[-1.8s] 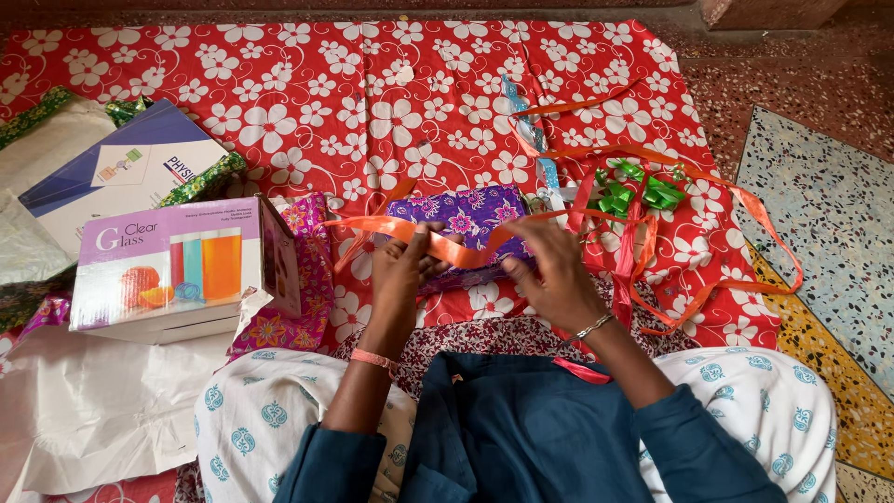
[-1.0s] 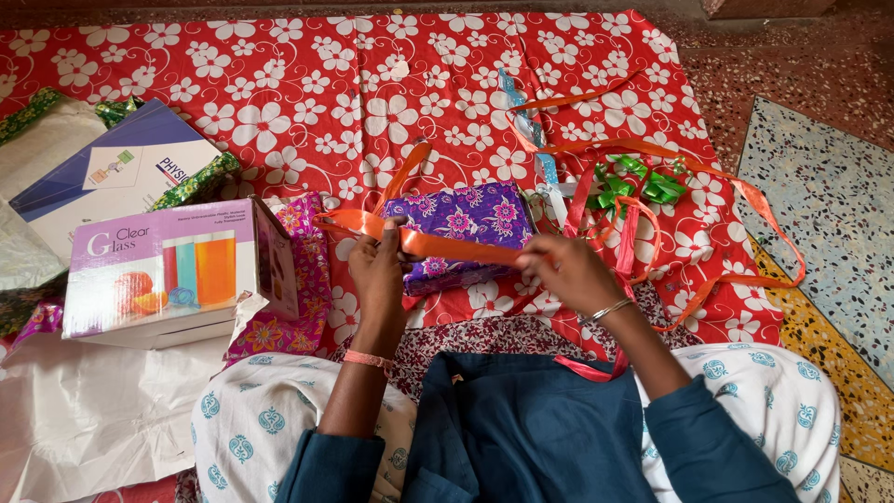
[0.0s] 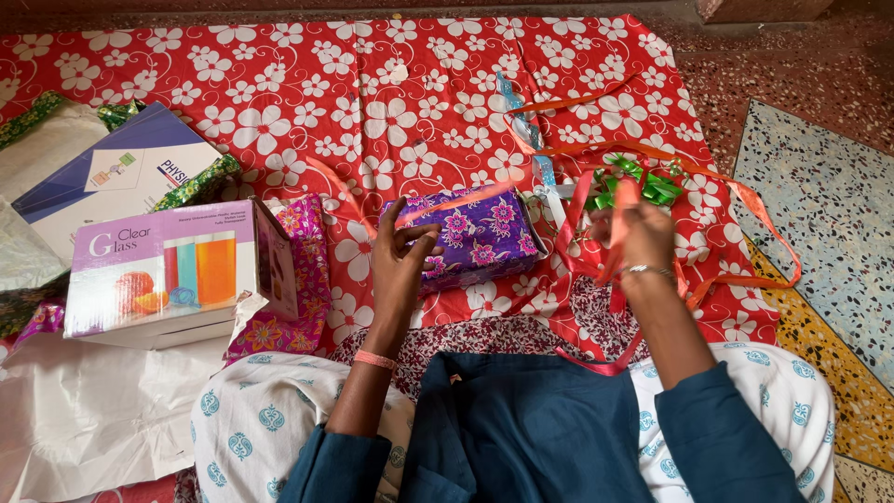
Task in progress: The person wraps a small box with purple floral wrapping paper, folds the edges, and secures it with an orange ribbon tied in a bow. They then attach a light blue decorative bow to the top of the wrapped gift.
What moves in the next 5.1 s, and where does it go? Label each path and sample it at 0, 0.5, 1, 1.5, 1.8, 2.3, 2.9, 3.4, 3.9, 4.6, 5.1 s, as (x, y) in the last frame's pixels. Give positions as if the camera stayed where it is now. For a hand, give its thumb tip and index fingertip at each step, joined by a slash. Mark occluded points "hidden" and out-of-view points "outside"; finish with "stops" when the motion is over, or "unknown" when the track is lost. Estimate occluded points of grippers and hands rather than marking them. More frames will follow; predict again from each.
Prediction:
orange satin ribbon: (468, 197) (474, 196) (517, 254) (489, 191) (463, 223) (465, 161) (457, 199) (491, 222) (445, 269) (464, 142) (454, 239)
left hand: (431, 232)/(403, 197) (440, 236)/(416, 209) (497, 276)/(500, 260) (510, 274)/(490, 241) (490, 254)/(483, 256) (393, 222)/(388, 252) (347, 200)/(298, 190) (475, 248)/(473, 257) (415, 212)/(434, 217) (384, 207)/(412, 219) (449, 233)/(464, 234)
right hand: (624, 203)/(614, 197) (649, 200)/(673, 168) (553, 220)/(542, 208) (541, 225)/(532, 240) (519, 246)/(512, 270) (544, 229)/(540, 257) (555, 217)/(538, 250) (502, 247)/(492, 280) (469, 287)/(470, 317) (536, 227)/(532, 226) (490, 278)/(485, 253)

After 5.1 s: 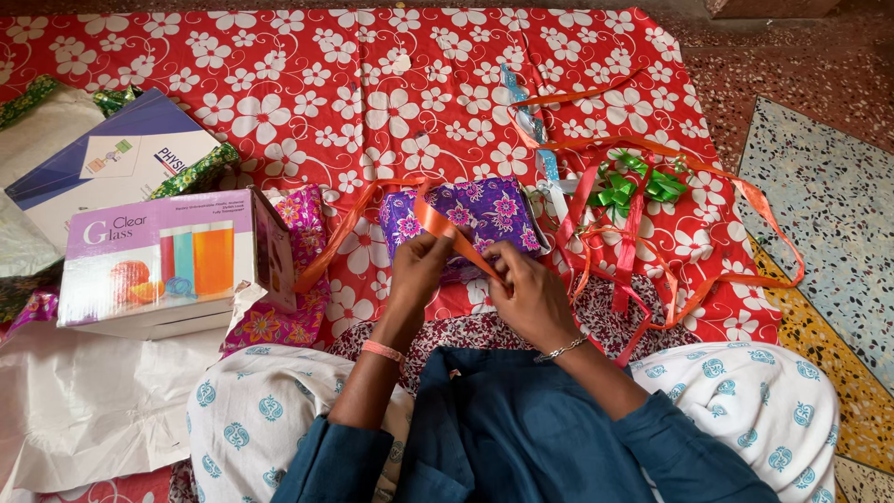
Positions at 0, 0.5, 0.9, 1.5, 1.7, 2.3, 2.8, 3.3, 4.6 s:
orange satin ribbon: (455, 238) (461, 251) (451, 239) (432, 232) (456, 225) (471, 239) (471, 242) (469, 241) (483, 237)
left hand: (450, 231)/(466, 232) (445, 235)/(450, 223) (425, 195)/(394, 173) (379, 168)/(361, 158) (395, 170)/(372, 156) (481, 228)/(452, 211) (464, 236)/(459, 231) (462, 232)/(458, 229) (470, 240)/(461, 227)
right hand: (491, 278)/(487, 252) (489, 268)/(486, 276) (473, 291)/(481, 302) (478, 305)/(502, 306) (476, 290)/(510, 309) (474, 286)/(511, 303) (497, 293)/(511, 282) (564, 281)/(588, 288) (498, 259)/(497, 219)

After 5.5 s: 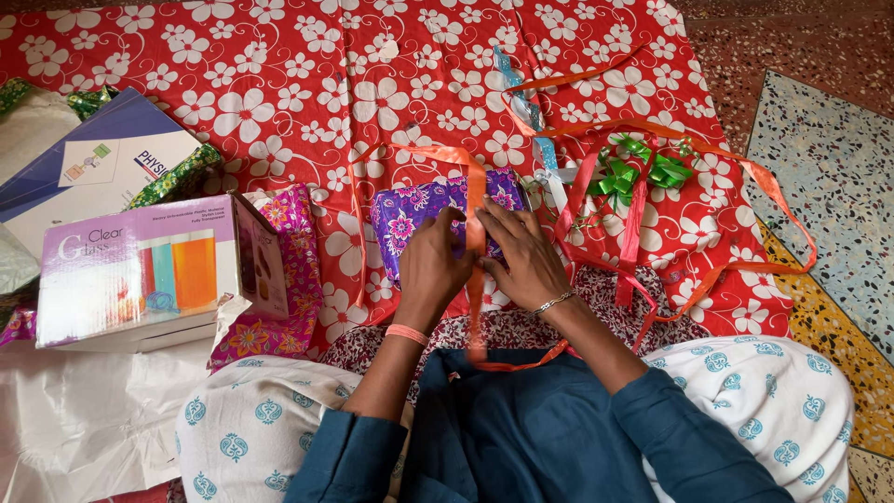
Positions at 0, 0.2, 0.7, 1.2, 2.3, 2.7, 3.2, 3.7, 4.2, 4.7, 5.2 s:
purple floral wrapped box: (453, 224) (453, 224) (453, 224) (453, 224) (447, 219) (435, 202) (439, 224) (399, 227) (423, 235) (456, 255) (444, 255)
orange satin ribbon: (475, 232) (474, 232) (471, 235) (469, 246) (467, 238) (444, 211) (433, 232) (434, 245) (433, 248) (462, 225) (461, 228)
left hand: (472, 257)/(456, 220) (479, 260)/(468, 190) (482, 267)/(462, 185) (471, 275)/(476, 164) (463, 266)/(467, 163) (467, 241)/(412, 137) (458, 257)/(393, 162) (376, 231)/(390, 221) (352, 229)/(378, 212) (397, 220)/(430, 225) (409, 232)/(405, 238)
right hand: (484, 264)/(479, 209) (488, 271)/(475, 218) (496, 268)/(470, 225) (492, 267)/(470, 228) (494, 262)/(469, 223) (489, 246)/(499, 225) (483, 264)/(488, 254) (512, 241)/(509, 240) (504, 250)/(499, 255) (533, 224)/(518, 239) (517, 237)/(509, 247)

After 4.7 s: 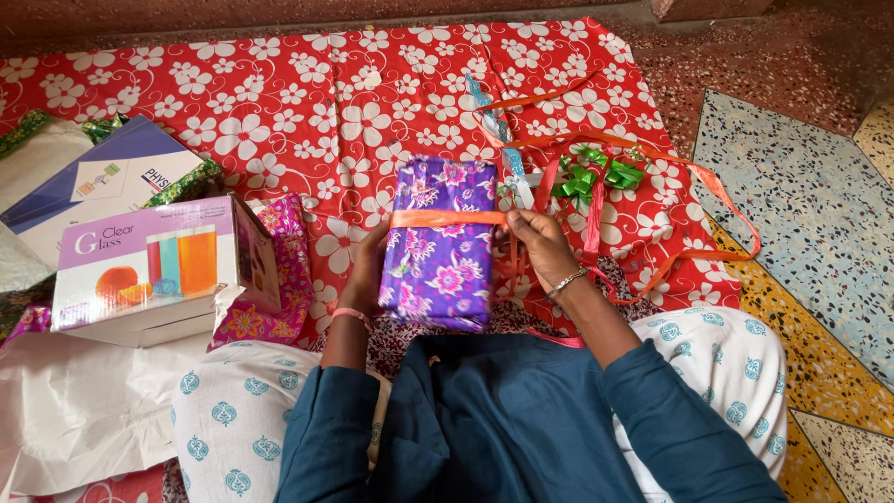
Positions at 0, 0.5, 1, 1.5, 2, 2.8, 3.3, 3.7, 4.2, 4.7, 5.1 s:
left hand: (387, 214)/(419, 221) (399, 228)/(397, 236) (397, 226)/(383, 228) (400, 210)/(392, 195) (444, 207)/(454, 250) (358, 172)/(360, 169) (352, 218)/(344, 200) (407, 217)/(430, 162) (428, 211)/(436, 195) (445, 223)/(444, 212) (447, 213)/(440, 216)
right hand: (512, 215)/(500, 230) (499, 228)/(492, 239) (503, 219)/(489, 214) (478, 229)/(465, 211) (465, 238)/(463, 223) (534, 207)/(526, 200) (528, 194)/(518, 194) (518, 199)/(507, 203) (514, 200)/(502, 204) (529, 186)/(532, 157) (481, 236)/(493, 168)

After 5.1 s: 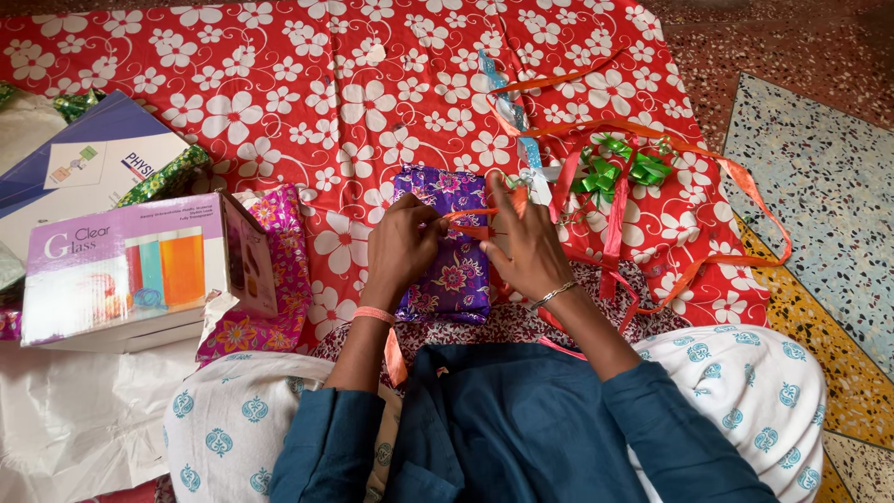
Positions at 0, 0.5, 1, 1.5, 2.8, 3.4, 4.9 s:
orange satin ribbon: (458, 217) (450, 216) (452, 232) (449, 242) (451, 239) (454, 237) (446, 238)
left hand: (448, 221)/(440, 223) (441, 218)/(436, 224) (449, 223)/(437, 225) (443, 218)/(435, 228) (440, 212)/(431, 223) (417, 229)/(408, 220) (412, 235)/(397, 247)
right hand: (484, 245)/(500, 174) (472, 245)/(466, 193) (464, 261)/(462, 211) (458, 257)/(459, 237) (455, 257)/(463, 240) (490, 237)/(496, 240) (490, 245)/(478, 236)

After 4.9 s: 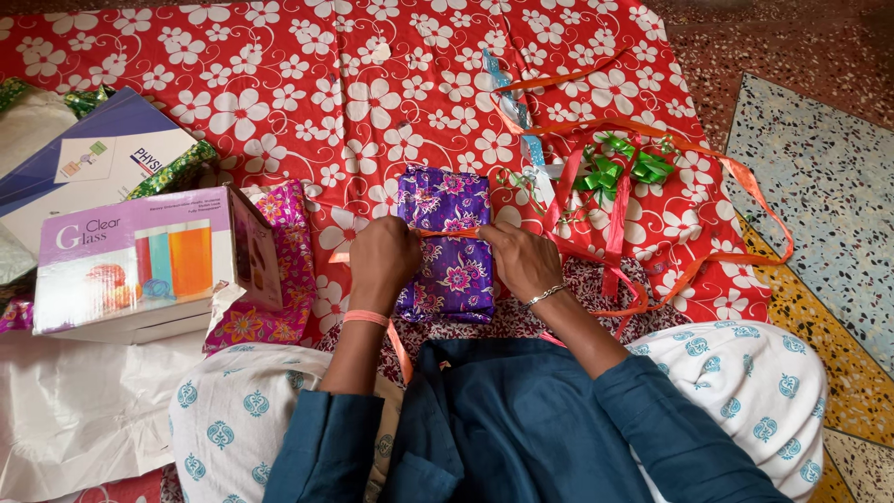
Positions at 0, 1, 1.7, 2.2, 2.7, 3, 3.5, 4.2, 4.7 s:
orange satin ribbon: (450, 233) (458, 232) (469, 233) (470, 233) (474, 233) (473, 241) (469, 243) stops
left hand: (416, 230)/(401, 242) (453, 236)/(453, 225) stops
right hand: (493, 241)/(481, 231) (469, 235)/(460, 233) (488, 222)/(488, 240) (477, 218)/(460, 210) (479, 219)/(476, 216) (526, 190)/(504, 202) (487, 264)/(482, 265) (464, 224)/(458, 209) (465, 219)/(458, 213)

